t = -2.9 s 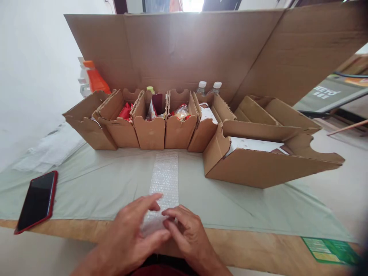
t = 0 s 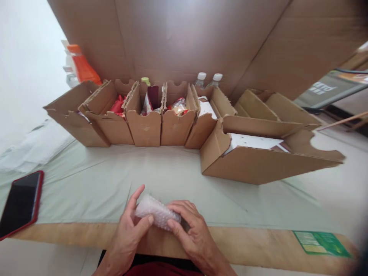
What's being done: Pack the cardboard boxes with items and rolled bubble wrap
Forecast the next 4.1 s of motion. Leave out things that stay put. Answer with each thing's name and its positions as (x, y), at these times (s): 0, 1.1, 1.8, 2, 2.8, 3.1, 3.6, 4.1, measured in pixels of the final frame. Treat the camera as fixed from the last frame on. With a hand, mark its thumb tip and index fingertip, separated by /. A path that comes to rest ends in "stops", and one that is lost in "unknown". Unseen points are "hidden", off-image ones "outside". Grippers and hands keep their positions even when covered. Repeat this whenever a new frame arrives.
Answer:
clear bubble wrap sheet: (158, 212) (245, 133) (233, 135) (226, 142) (227, 139) (227, 139) (159, 166) (181, 184)
cardboard box with white carton: (262, 154) (262, 154) (262, 154) (262, 154) (262, 154) (262, 158) (199, 178) (237, 196)
left hand: (152, 211)/(142, 188) (186, 199)/(187, 192) (185, 200)/(190, 195) (186, 200)/(192, 196) (211, 186)/(209, 167) unknown
right hand: (173, 219)/(167, 208) (249, 128)/(255, 134) (230, 131)/(226, 135) (228, 135)/(219, 137) outside (303, 176)/(300, 161) (243, 205)/(241, 185) unknown

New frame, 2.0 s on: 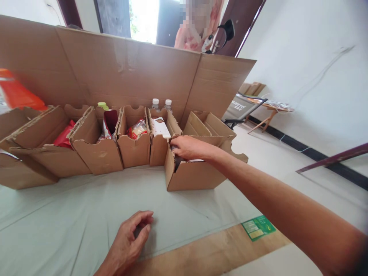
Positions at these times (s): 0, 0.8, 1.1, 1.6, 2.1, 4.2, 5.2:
clear bubble wrap sheet: (177, 156) (177, 154) (177, 154) (108, 197) (136, 209) hidden hidden
cardboard box with white carton: (200, 169) (200, 169) (205, 166) (151, 199) (182, 207) (206, 159) (190, 134)
left hand: (148, 224)/(154, 217) (166, 202)/(165, 183) unknown
right hand: (177, 151)/(172, 153) (257, 170)/(251, 164) (228, 176)/(228, 163) (189, 215)/(189, 195) unknown

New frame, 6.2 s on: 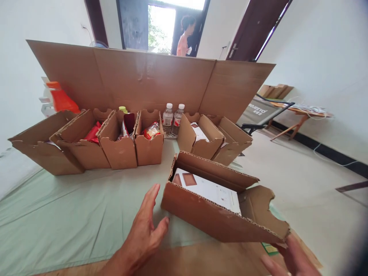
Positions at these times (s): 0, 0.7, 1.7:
cardboard box with white carton: (219, 201) (164, 192) (160, 195)
left hand: (163, 216)/(159, 187) (127, 225)/(118, 209) (125, 232)/(115, 215)
right hand: (251, 243)/(253, 217) (194, 216)/(193, 207) (187, 226)/(185, 222)

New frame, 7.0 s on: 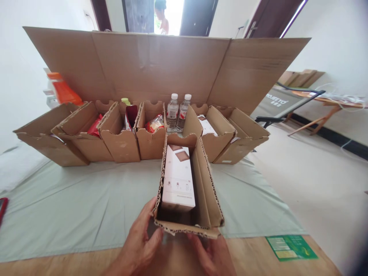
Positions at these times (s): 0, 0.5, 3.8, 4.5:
cardboard box with white carton: (187, 186) (189, 173) (189, 152) (189, 152)
clear bubble wrap sheet: hidden hidden (72, 209) (148, 224)
left hand: (161, 225)/(162, 198) (165, 210)/(167, 193) (65, 227)/(84, 220) (130, 231)/(141, 229)
right hand: (192, 231)/(189, 219) (195, 212)/(192, 209) (133, 224)/(137, 203) (168, 224)/(159, 214)

